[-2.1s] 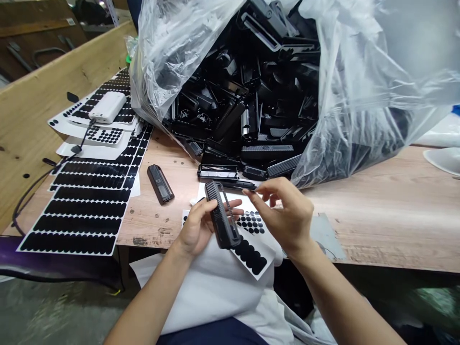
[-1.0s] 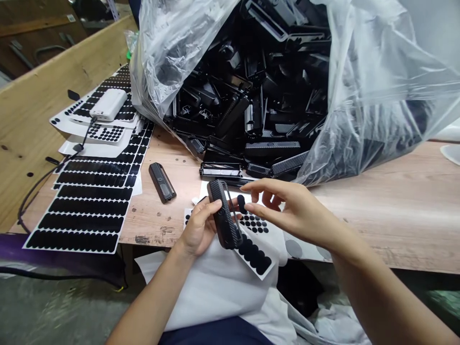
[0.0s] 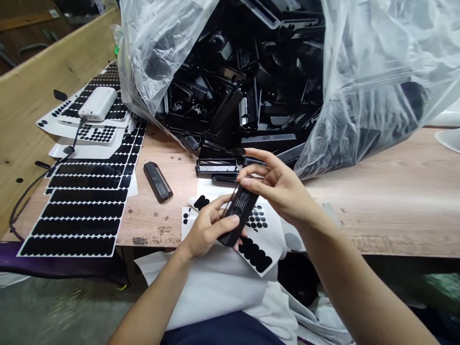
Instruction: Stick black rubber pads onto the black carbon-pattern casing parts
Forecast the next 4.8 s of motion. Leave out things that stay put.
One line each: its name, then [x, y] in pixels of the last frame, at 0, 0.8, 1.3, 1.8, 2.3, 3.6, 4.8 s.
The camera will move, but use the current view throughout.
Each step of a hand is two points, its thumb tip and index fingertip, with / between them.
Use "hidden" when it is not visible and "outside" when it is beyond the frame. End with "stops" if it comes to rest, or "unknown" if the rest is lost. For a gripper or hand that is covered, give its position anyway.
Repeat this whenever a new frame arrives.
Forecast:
black carbon-pattern casing: [238, 213] [238, 207] [237, 207] [236, 206] [239, 206] [235, 202] [232, 201]
oval black rubber pad: [239, 151] [247, 193] [246, 193] [246, 193] [248, 194] [243, 187] [241, 186]
left hand: [235, 212]/[244, 198] [241, 217]/[243, 194] [240, 217]/[243, 195] [242, 218]/[242, 195] [244, 219]/[243, 195] [239, 214]/[235, 193] [240, 212]/[234, 189]
right hand: [240, 181]/[242, 152] [254, 187]/[255, 192] [252, 187]/[253, 192] [248, 187]/[252, 191] [254, 192]/[253, 190] [263, 204]/[262, 211] [229, 203]/[241, 209]

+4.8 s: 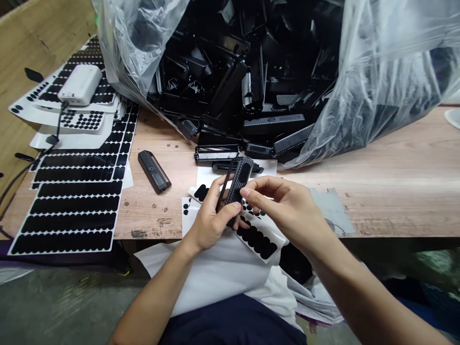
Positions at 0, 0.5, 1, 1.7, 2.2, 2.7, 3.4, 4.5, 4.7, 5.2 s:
black carbon-pattern casing: [235, 190] [235, 189] [235, 189] [219, 186] [227, 191] [220, 188] stops
black carbon-pattern casing: [237, 167] [237, 167] [237, 167] [256, 169] [248, 204] [240, 196] stops
oval black rubber pad: [244, 172] [243, 172] [243, 173] [218, 168] [231, 174] [222, 170] stops
round black rubber pad: [240, 193] [238, 191] [237, 191] [220, 187] [229, 194] [221, 187] stops
round black rubber pad: hidden hidden hidden hidden hidden [256, 195] [259, 186] [242, 192] stops
left hand: [244, 201]/[236, 177] [243, 201]/[235, 177] [245, 201]/[236, 178] [234, 197]/[228, 187] [244, 202]/[238, 191] [235, 190]/[237, 183] [231, 187]/[233, 179] [233, 189]/[232, 185] stops
right hand: [233, 191]/[245, 198] [234, 188]/[242, 195] [239, 188]/[244, 196] [264, 170]/[254, 180] [256, 170]/[253, 166] [262, 192]/[259, 198] [258, 186]/[261, 192] [240, 196]/[247, 197] [239, 197]/[247, 197] [233, 198]/[244, 197]

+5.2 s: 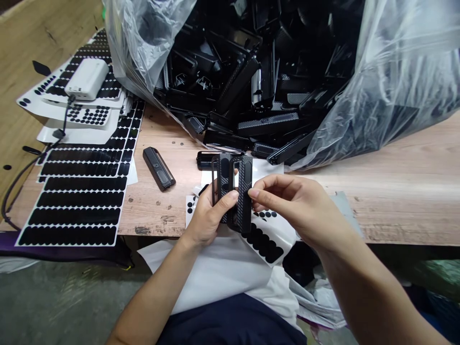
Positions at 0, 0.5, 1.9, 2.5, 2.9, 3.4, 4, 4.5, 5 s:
black carbon-pattern casing: [224, 186] [223, 187] [218, 175] [223, 178] [234, 182] stops
black carbon-pattern casing: [244, 195] [243, 195] [235, 187] [240, 190] [245, 201] [243, 201] [243, 201] [243, 200] [246, 202]
strip of oval black pads: [252, 236] [252, 236] [223, 215] [219, 221] stops
oval black rubber pad: [225, 169] [225, 168] [218, 160] [223, 163] [236, 169] stops
round black rubber pad: [247, 193] [246, 193] [237, 187] [243, 192] [248, 202] [247, 202] [248, 201] [247, 201] hidden
oval black rubber pad: hidden hidden hidden [262, 218] [274, 181] [259, 182] stops
left hand: [240, 189]/[238, 184] [241, 188]/[239, 182] [229, 178]/[243, 184] [234, 182]/[238, 185] [237, 186]/[238, 176] [235, 187]/[239, 176] [235, 186]/[238, 177] [236, 187]/[239, 178] [247, 196]/[239, 178]
right hand: [241, 198]/[251, 197] [248, 186]/[258, 182] [244, 223]/[234, 208] [263, 214]/[266, 219] [283, 174]/[285, 181] [265, 172]/[274, 184] [264, 175]/[270, 183] [259, 172]/[267, 178] [259, 172]/[269, 165]

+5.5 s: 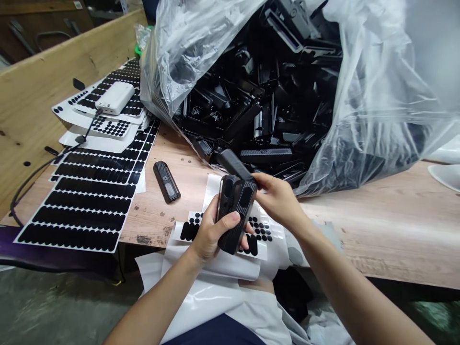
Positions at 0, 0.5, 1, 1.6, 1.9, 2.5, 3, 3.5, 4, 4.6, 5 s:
black carbon-pattern casing: [226, 198] [217, 192] [225, 196] [223, 194] [223, 194] [222, 194] [223, 194] [220, 200] [216, 191] [220, 195] [224, 186]
black carbon-pattern casing: [238, 216] [230, 202] [234, 203] [232, 199] [232, 199] [231, 197] [232, 198] [229, 203] [225, 196] [228, 197] [232, 191]
black carbon-pattern casing: [237, 168] [270, 198] [246, 219] [241, 212] [242, 212] [241, 213] [241, 213] [238, 221] [235, 210] [238, 202] [246, 200]
black carbon-pattern casing: [167, 182] [167, 182] [167, 182] [167, 182] [167, 182] [167, 182] [167, 182] [167, 182] [150, 186] [260, 226] [225, 215]
oval black rubber pad: [246, 196] [229, 182] hidden hidden hidden hidden hidden hidden hidden hidden hidden
round black rubber pad: hidden hidden hidden [267, 226] [273, 223] [247, 212] [245, 214] hidden hidden hidden hidden
left hand: [240, 209]/[235, 203] [232, 197]/[228, 196] [243, 202]/[233, 196] [235, 198]/[233, 195] [236, 199]/[232, 196] [238, 200]/[231, 192] [238, 201]/[231, 194] [235, 202]/[230, 194] [229, 200]/[235, 196] [226, 198]/[224, 193] [241, 202]/[235, 193]
right hand: [243, 185]/[240, 186] [276, 214]/[258, 214] [259, 218]/[269, 255] [271, 223]/[270, 229] [271, 223]/[276, 227] [247, 214]/[252, 218] [239, 216]/[249, 218] [232, 189]/[239, 188] [136, 199]/[146, 183] [341, 289]/[286, 224] [269, 244]/[255, 201]

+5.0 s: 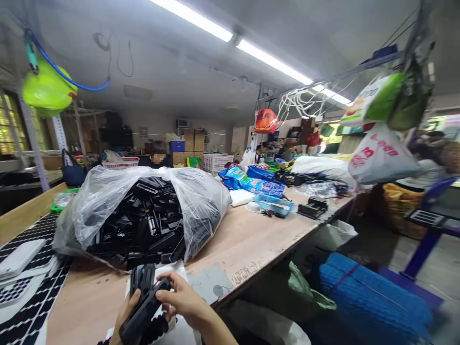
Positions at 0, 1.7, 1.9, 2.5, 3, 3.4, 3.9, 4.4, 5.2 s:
black carbon-pattern casing: [137, 283] [133, 292] [136, 295] [134, 295] stops
black carbon-pattern casing: [143, 284] [137, 297] [141, 300] [140, 296] [141, 294] stops
black carbon-pattern casing: [149, 283] [140, 300] [145, 304] [146, 300] [146, 296] stops
black carbon-pattern casing: [146, 311] [141, 310] [150, 312] [157, 309] stops
oval black rubber pad: hidden hidden hidden [168, 326] [149, 279] [148, 280] [149, 281] [149, 281] [154, 281]
left hand: [145, 286]/[150, 285] [143, 292]/[144, 285] [139, 298]/[146, 291] [140, 291]/[145, 288] stops
right hand: [153, 298]/[157, 281] [198, 317]/[200, 317] [194, 306]/[194, 315] [168, 316]/[169, 323] [149, 271]/[155, 274] [146, 273]/[153, 278] [148, 276]/[153, 278] [152, 275]/[150, 278] [182, 302]/[184, 309]

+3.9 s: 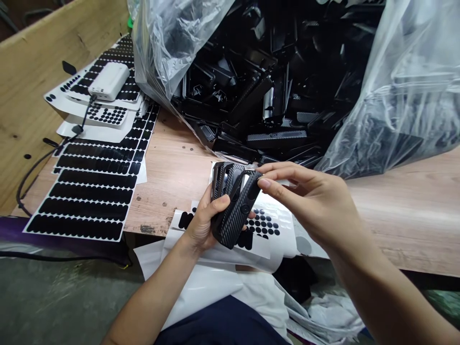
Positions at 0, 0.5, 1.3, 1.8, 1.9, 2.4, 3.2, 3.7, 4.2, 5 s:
black carbon-pattern casing: [218, 183] [218, 182] [215, 183] [215, 182] [215, 182] [214, 183] [212, 183] [298, 221] hidden hidden
black carbon-pattern casing: [226, 187] [226, 185] [223, 185] [223, 185] [223, 186] [223, 185] [222, 184] [314, 230] hidden hidden
black carbon-pattern casing: [233, 193] [233, 192] [232, 194] [232, 194] [232, 195] [231, 195] [230, 194] [333, 241] hidden hidden
black carbon-pattern casing: [239, 209] [239, 209] [240, 206] [242, 203] [241, 204] [241, 204] [240, 205] [359, 255] hidden hidden
round black rubber pad: hidden hidden [262, 212] [263, 205] [252, 205] [246, 203] [245, 202] hidden hidden hidden
left hand: [232, 194]/[232, 179] [231, 193]/[233, 180] [236, 195]/[228, 173] [236, 194]/[229, 173] [236, 194]/[228, 173] [234, 192]/[228, 174] [234, 192]/[226, 175] [261, 209]/[249, 178] [250, 195]/[246, 190] [261, 209]/[264, 205]
right hand: [256, 181]/[259, 185] [260, 181]/[255, 185] [267, 211]/[266, 217] [260, 206]/[264, 213] [256, 206]/[261, 213] [244, 204]/[251, 209] [240, 201]/[257, 195] [344, 272]/[307, 221] [322, 290]/[299, 264] [282, 188]/[270, 182]

